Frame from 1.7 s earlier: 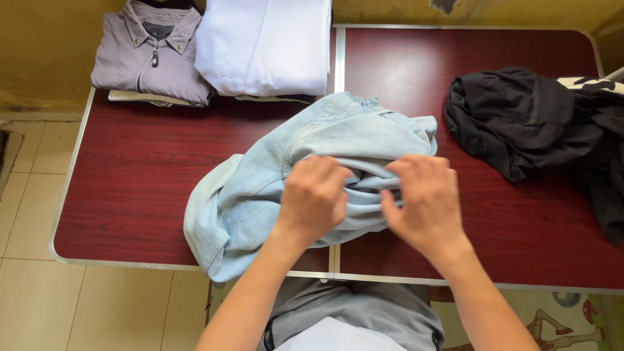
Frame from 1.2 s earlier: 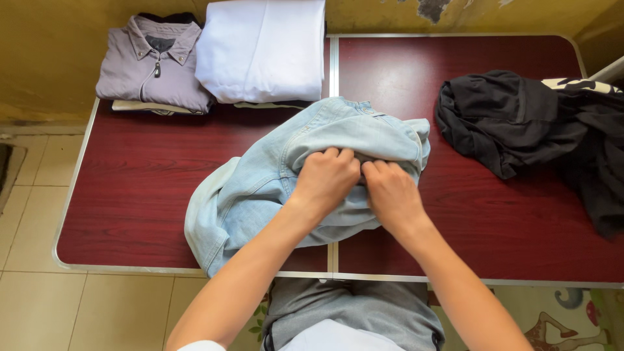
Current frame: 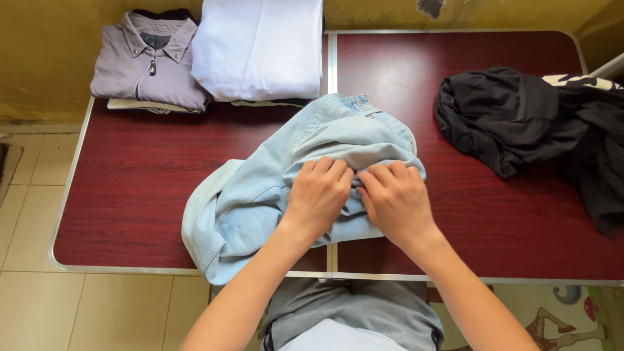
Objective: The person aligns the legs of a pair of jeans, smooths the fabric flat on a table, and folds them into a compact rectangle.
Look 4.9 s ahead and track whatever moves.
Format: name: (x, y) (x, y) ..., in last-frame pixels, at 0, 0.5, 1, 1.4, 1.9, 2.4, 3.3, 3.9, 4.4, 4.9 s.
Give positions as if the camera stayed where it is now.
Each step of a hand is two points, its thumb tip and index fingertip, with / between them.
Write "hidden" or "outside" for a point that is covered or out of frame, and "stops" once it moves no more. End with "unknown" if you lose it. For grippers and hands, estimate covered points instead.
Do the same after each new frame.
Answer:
left hand: (338, 186)/(343, 181) (332, 143)/(326, 140) (293, 153)/(294, 156) (327, 170)/(328, 171) (325, 166)/(324, 169) (334, 137)/(328, 141) (338, 166)/(337, 164) (285, 129)/(280, 128) (340, 178)/(328, 173) (295, 155)/(301, 153)
right hand: (360, 192)/(360, 176) (401, 149)/(399, 147) (390, 172)/(396, 165) (386, 178)/(374, 162) (342, 194)/(350, 176) (384, 166)/(372, 161) (345, 190)/(351, 171) (396, 192)/(389, 187) (353, 154)/(356, 145) (435, 91)/(433, 103)

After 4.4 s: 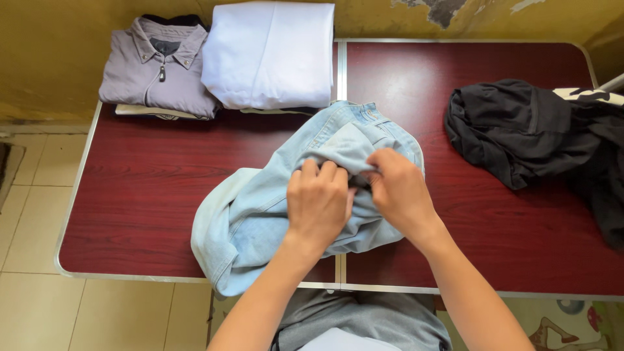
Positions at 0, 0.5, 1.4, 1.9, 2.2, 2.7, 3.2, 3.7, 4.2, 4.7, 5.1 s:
light blue jeans: (310, 195) (324, 198) (312, 196) (312, 195) (315, 191) (315, 197) (319, 193) (323, 191) (323, 191) (312, 196) (299, 195)
left hand: (351, 191)/(340, 186) (308, 168)/(314, 166) (276, 151)/(275, 148) (270, 203)/(275, 184) (316, 194)/(302, 183) (285, 189)/(292, 182) (310, 184)/(299, 176) (295, 182)/(293, 176) (315, 205)/(292, 184) (231, 189)/(228, 183) (211, 187)/(200, 160)
right hand: (365, 167)/(368, 158) (450, 106)/(447, 118) (369, 169)/(361, 157) (424, 131)/(420, 119) (338, 186)/(324, 167) (365, 127)/(362, 129) (324, 179)/(321, 157) (329, 163)/(327, 153) (346, 170)/(348, 158) (413, 164)/(418, 153) (378, 182)/(393, 156)

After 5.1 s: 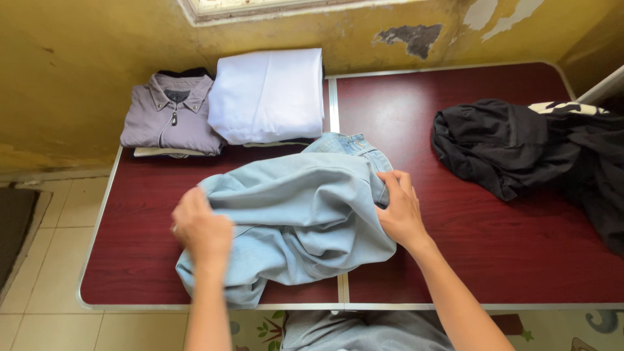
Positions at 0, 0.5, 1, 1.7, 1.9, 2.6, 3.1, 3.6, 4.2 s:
light blue jeans: (293, 216) (295, 218) (320, 200) (299, 206) (302, 205) (308, 205) stops
left hand: (211, 214)/(200, 189) (323, 227)/(319, 203) (348, 206)/(353, 189) (320, 178)/(319, 171) (323, 192)/(329, 180) (278, 153)/(288, 143) (335, 194)/(330, 182) (342, 199)/(335, 197) (342, 209)/(338, 204)
right hand: (367, 201)/(379, 176) (384, 193)/(396, 182) (361, 212)/(383, 188) (340, 207)/(335, 193) (375, 159)/(366, 137) (391, 164)/(399, 167) (359, 195)/(356, 177) (351, 213)/(349, 200) (357, 214)/(355, 208)

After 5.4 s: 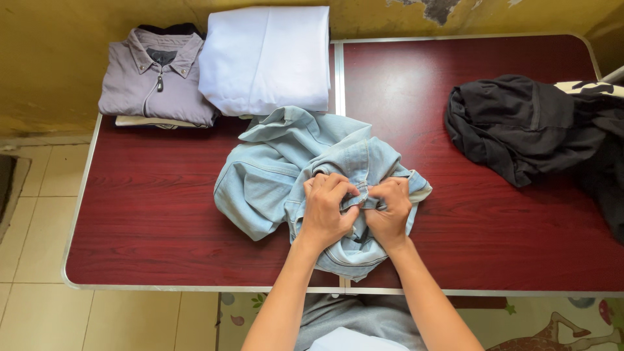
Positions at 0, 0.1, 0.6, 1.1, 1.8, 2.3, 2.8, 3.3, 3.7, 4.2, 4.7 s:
light blue jeans: (317, 187) (316, 188) (315, 187) (316, 188) (314, 193) (328, 192) (325, 184) (322, 188) (328, 182) (335, 183) (333, 179)
left hand: (357, 206)/(355, 195) (356, 207)/(356, 195) (350, 209)/(347, 201) (353, 209)/(352, 199) (307, 214)/(307, 195) (269, 175)/(269, 166) (235, 150)/(234, 144) (298, 183)/(279, 180) (237, 198)/(239, 191) (369, 210)/(347, 206) (399, 220)/(386, 211)
right hand: (364, 198)/(368, 194) (367, 197)/(366, 184) (363, 199)/(364, 198) (366, 206)/(358, 196) (389, 198)/(390, 179) (417, 142)/(432, 156) (402, 131)/(395, 141) (399, 194)/(400, 169) (462, 137)/(465, 131) (434, 118)/(455, 99) (394, 175)/(398, 181)

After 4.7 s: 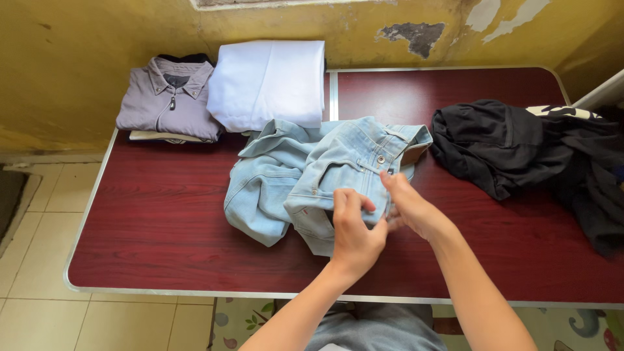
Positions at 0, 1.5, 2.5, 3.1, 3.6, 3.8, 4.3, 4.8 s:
light blue jeans: (322, 180) (360, 191) (335, 193) (306, 194) (321, 203) (333, 199) (358, 193) (333, 181)
left hand: (380, 217)/(368, 208) (259, 187)/(265, 183) (241, 162)/(216, 122) (108, 180)/(95, 173) (226, 180)/(219, 161) (272, 180)/(255, 156) (265, 167)/(261, 165) (192, 184)/(179, 172)
right hand: (378, 178)/(384, 187) (381, 197)/(387, 183) (326, 163)/(317, 143) (305, 162)/(302, 159) (335, 191)/(333, 162) (347, 185)/(350, 168) (378, 164)/(382, 155) (380, 137)/(384, 127)

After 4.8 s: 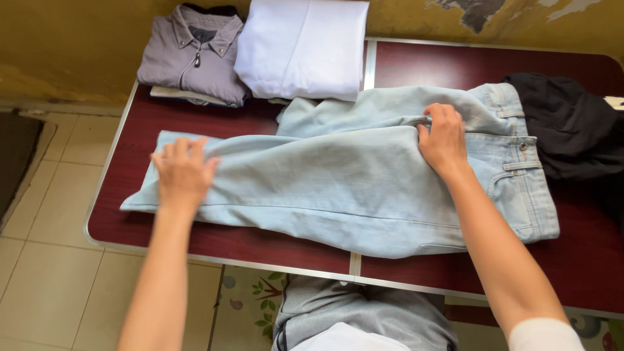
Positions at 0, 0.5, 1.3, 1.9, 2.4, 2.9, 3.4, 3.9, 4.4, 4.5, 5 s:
light blue jeans: (366, 168) (354, 172) (350, 197) (353, 189) (360, 194) (361, 190) (357, 203) (355, 187) (351, 194) (351, 193) (360, 201)
left hand: (217, 159)/(205, 146) (282, 214)/(280, 209) (254, 244)/(255, 250) (283, 258)/(279, 246) (277, 246)/(283, 249) (263, 228)/(273, 229) (255, 270)/(264, 269) (202, 218)/(203, 228) (261, 212)/(254, 196) (279, 196)/(268, 174) (285, 169)/(267, 155)
right hand: (420, 124)/(426, 113) (383, 237)/(387, 217) (403, 272)/(403, 254) (409, 250)/(412, 247) (429, 271)/(432, 249) (448, 245)/(448, 239) (454, 277)/(443, 267) (469, 257)/(476, 257) (444, 234)/(443, 227) (442, 203)/(446, 189) (446, 203)/(456, 194)

